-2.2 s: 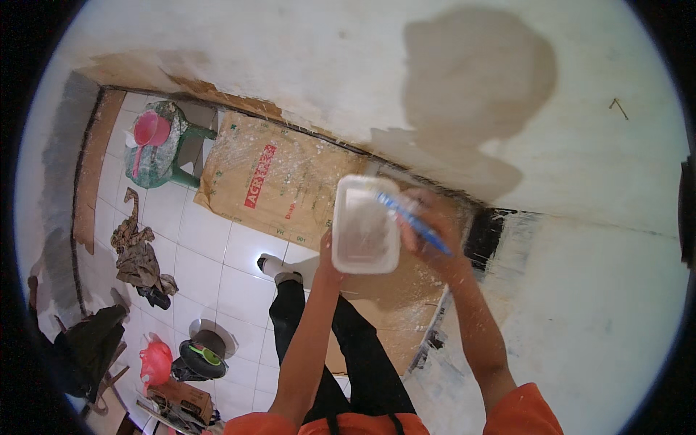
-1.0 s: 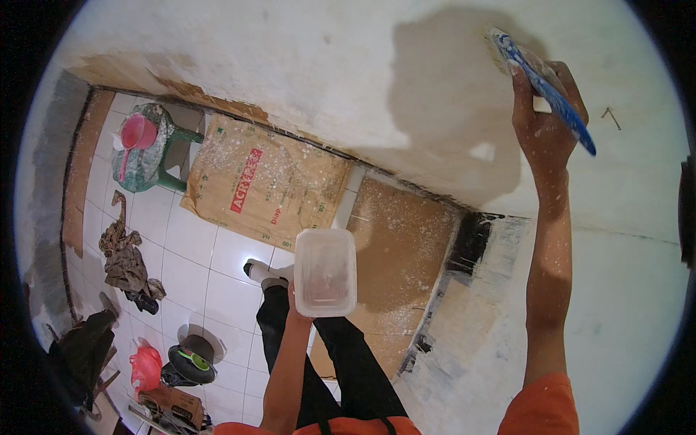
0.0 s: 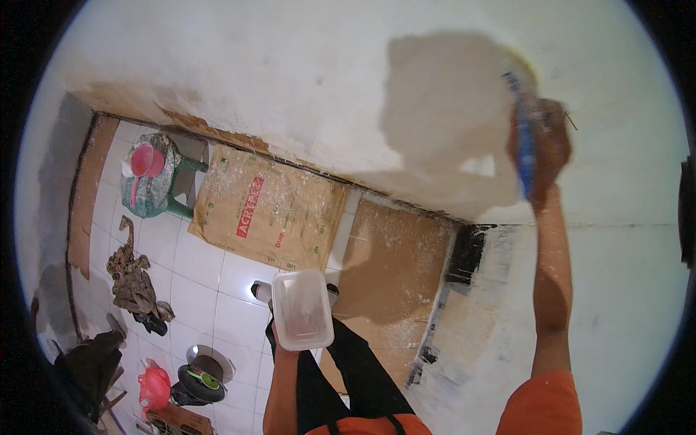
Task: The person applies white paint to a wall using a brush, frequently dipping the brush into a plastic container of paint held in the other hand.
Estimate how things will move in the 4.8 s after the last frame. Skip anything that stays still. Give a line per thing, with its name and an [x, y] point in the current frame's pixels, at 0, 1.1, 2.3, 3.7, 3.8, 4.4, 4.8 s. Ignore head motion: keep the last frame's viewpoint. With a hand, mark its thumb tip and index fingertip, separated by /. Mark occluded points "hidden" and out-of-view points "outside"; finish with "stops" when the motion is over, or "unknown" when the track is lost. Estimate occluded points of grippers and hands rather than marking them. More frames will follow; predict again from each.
white plastic paint container: [302, 310] [262, 329] [223, 374] [319, 359] [324, 360] [365, 323] [375, 306]
blue-handled paintbrush: [523, 122] [536, 117] [606, 117] [583, 137] [592, 147] hidden [577, 190]
left hand: [282, 308]/[296, 298] [234, 336]/[253, 311] [205, 385]/[217, 356] [297, 378]/[311, 339] [303, 377]/[316, 337] [341, 339]/[363, 297] [350, 321]/[369, 280]
right hand: [524, 114]/[526, 98] [537, 121]/[539, 98] [608, 125]/[614, 126] [582, 140]/[583, 135] [591, 145]/[594, 140] unknown

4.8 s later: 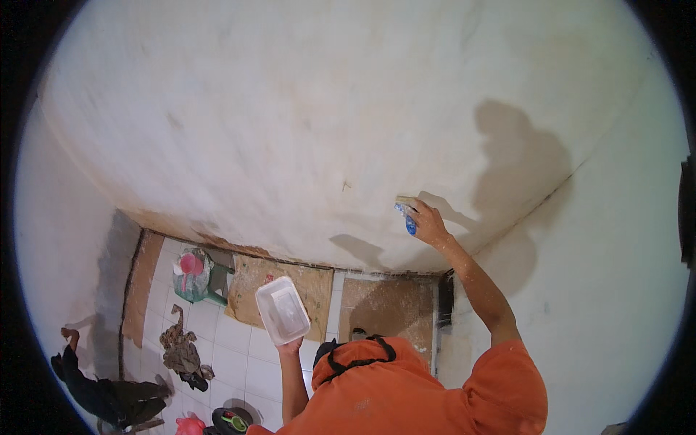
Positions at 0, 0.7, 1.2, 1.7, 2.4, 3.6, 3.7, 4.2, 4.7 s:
white plastic paint container: [283, 311] [309, 305] [312, 331] [328, 331] [356, 260] [376, 275] [373, 277] stops
blue-handled paintbrush: [407, 213] [379, 259] [300, 311] [314, 314] [428, 123] outside outside outside [528, 71]
left hand: [266, 313]/[279, 299] [288, 307]/[307, 294] [288, 334]/[309, 321] [304, 332]/[321, 323] [335, 258]/[355, 250] [357, 273]/[378, 264] [354, 275]/[375, 265] stops
right hand: [411, 215]/[404, 203] [372, 257]/[371, 251] [301, 316]/[306, 312] [313, 320]/[323, 316] [421, 132]/[424, 131] outside outside outside [528, 72]/[527, 64]

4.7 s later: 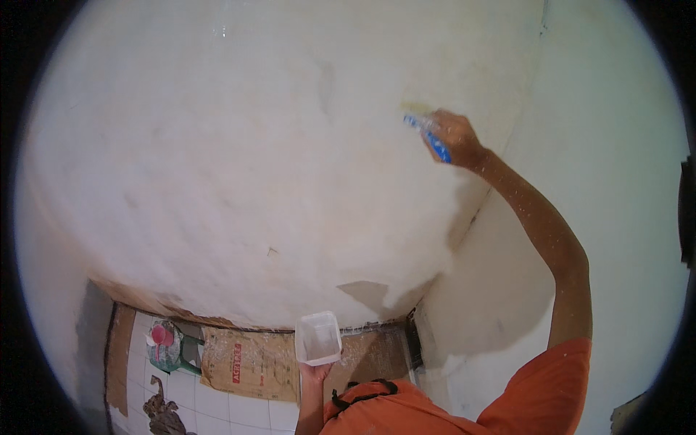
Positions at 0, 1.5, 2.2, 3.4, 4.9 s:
white plastic paint container: [319, 338] [322, 344] [321, 343] [303, 347] [274, 404]
blue-handled paintbrush: [425, 129] [474, 41] [465, 10] [369, 226] [258, 396]
left hand: [300, 339]/[319, 328] [303, 345]/[321, 335] [303, 344]/[319, 333] [284, 349]/[297, 335] [256, 407]/[268, 395]
right hand: [427, 130]/[423, 123] [471, 49]/[475, 45] [458, 19]/[462, 13] [362, 236]/[365, 234] [261, 398]/[260, 394]

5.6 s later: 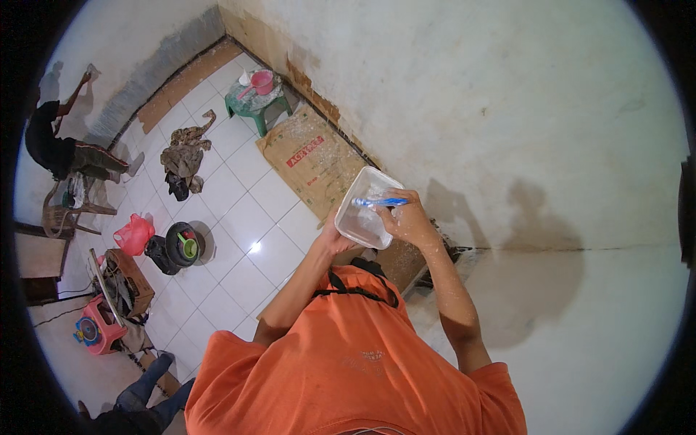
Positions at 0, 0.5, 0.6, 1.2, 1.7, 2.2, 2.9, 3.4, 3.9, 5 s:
white plastic paint container: [369, 208] [369, 205] [369, 207] [370, 208] [365, 204] [363, 205] [364, 199] [367, 183] [368, 140] [349, 129]
blue-handled paintbrush: [378, 203] [372, 209] [382, 202] [381, 198] [364, 211] [375, 177] [371, 181] [369, 180] [370, 138] [502, 42]
left hand: [346, 197]/[372, 197] [348, 196]/[370, 195] [348, 196]/[370, 196] [350, 196]/[373, 196] [344, 196]/[365, 193] [343, 196]/[365, 195] [342, 192]/[363, 189] [348, 174]/[368, 176] [354, 133]/[372, 134] [331, 120]/[352, 122]
right hand: [380, 206]/[379, 200] [372, 211]/[375, 210] [378, 207]/[381, 207] [379, 202]/[381, 200] [365, 216]/[365, 211] [375, 181]/[377, 180] [369, 187]/[374, 188] [367, 184]/[369, 182] [372, 138]/[375, 137] [508, 53]/[508, 43]

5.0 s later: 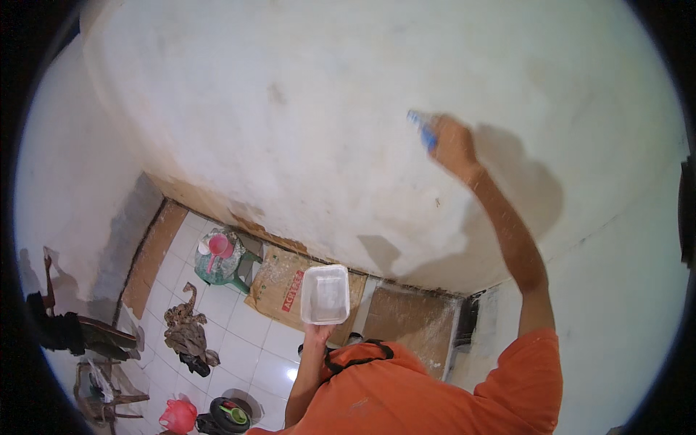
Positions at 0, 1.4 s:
blue-handled paintbrush: [422, 128] [416, 112]
right hand: [434, 138]/[429, 125] [424, 116]/[419, 109]

